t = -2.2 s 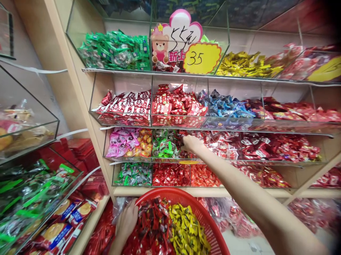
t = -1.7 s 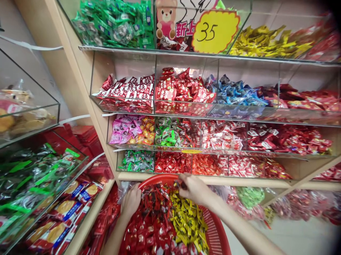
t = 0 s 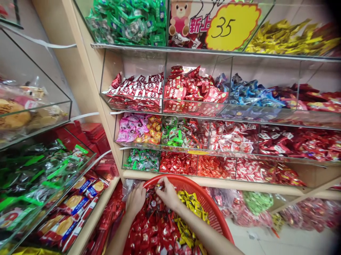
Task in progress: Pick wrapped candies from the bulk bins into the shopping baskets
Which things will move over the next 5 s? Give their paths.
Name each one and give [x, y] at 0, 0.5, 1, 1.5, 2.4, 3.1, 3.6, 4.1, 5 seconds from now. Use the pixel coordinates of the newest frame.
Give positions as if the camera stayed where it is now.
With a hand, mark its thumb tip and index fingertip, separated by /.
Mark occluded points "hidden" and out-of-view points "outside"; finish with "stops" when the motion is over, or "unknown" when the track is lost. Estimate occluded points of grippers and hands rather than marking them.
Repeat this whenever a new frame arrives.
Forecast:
red plastic basket of candies: [174, 220] [175, 213] [175, 203] [175, 198] [175, 198] [175, 196] [175, 196] [175, 198] [175, 200]
right hand: [156, 187]/[158, 184] [162, 183]/[159, 174] [190, 124]/[189, 120] [187, 125]/[190, 122] unknown

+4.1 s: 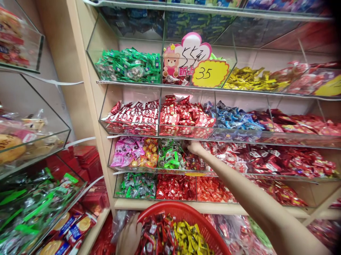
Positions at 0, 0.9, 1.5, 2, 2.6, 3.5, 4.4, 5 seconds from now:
red plastic basket of candies: [176, 233] [176, 236] [175, 237] [177, 238] [177, 240] [177, 244] outside outside
second handful of dark red candies: [188, 147] [186, 151] [186, 153] [187, 152] [188, 152] [187, 152] [208, 192] [170, 219]
right hand: [187, 145]/[185, 141] [188, 161]/[183, 144] [189, 158]/[185, 149] [189, 157]/[187, 153] [190, 154]/[187, 151] [186, 154]/[185, 152] [206, 191]/[201, 187] [167, 217]/[164, 216]

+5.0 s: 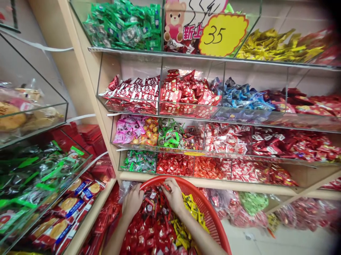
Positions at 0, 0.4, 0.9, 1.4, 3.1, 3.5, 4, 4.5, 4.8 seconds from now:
red plastic basket of candies: [172, 220] [172, 219] [172, 217] [172, 216] [171, 207] [171, 205] [172, 204] [172, 205] [172, 208]
right hand: [164, 187]/[162, 186] [171, 186]/[171, 179] [173, 186]/[174, 182] [170, 185]/[169, 182] [165, 227]/[163, 216] [171, 204]/[173, 194] [192, 139]/[186, 137] [192, 140]/[186, 140] [193, 134]/[188, 135]

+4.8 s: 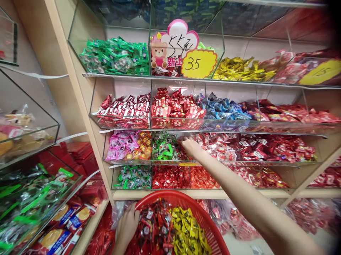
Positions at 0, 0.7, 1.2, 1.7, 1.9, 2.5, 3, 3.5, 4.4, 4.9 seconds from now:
red plastic basket of candies: [172, 227] [172, 249] [172, 246] [172, 246] [172, 245] [171, 239] [171, 230] [171, 225] [170, 222] [170, 222]
third handful of dark red candies: [182, 145] [175, 241] [164, 249] [170, 234] [169, 232] [165, 232] [162, 231] hidden hidden hidden
right hand: [186, 145]/[182, 146] [174, 254]/[172, 242] outside/[161, 250] [170, 231]/[173, 232] [168, 228]/[172, 232] [166, 239]/[163, 232] [165, 244]/[162, 231] [186, 152]/[181, 149] [180, 153]/[179, 147] [182, 139]/[182, 137]

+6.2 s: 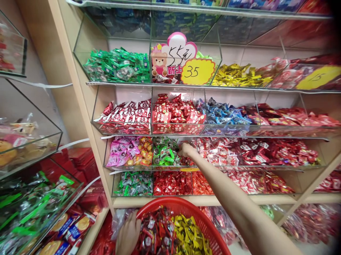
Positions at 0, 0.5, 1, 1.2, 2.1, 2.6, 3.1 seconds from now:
red plastic basket of candies: [174, 231] [174, 234] [175, 235] [175, 235] outside stops
fourth handful of dark red candies: [181, 150] [181, 147] [181, 145] [182, 147] [174, 228] [174, 234] [170, 243]
right hand: [179, 155]/[181, 151] [182, 147]/[183, 145] [184, 146]/[184, 145] [185, 145]/[185, 145] [179, 225]/[178, 227] [179, 245]/[175, 241] [172, 249]/[170, 244]

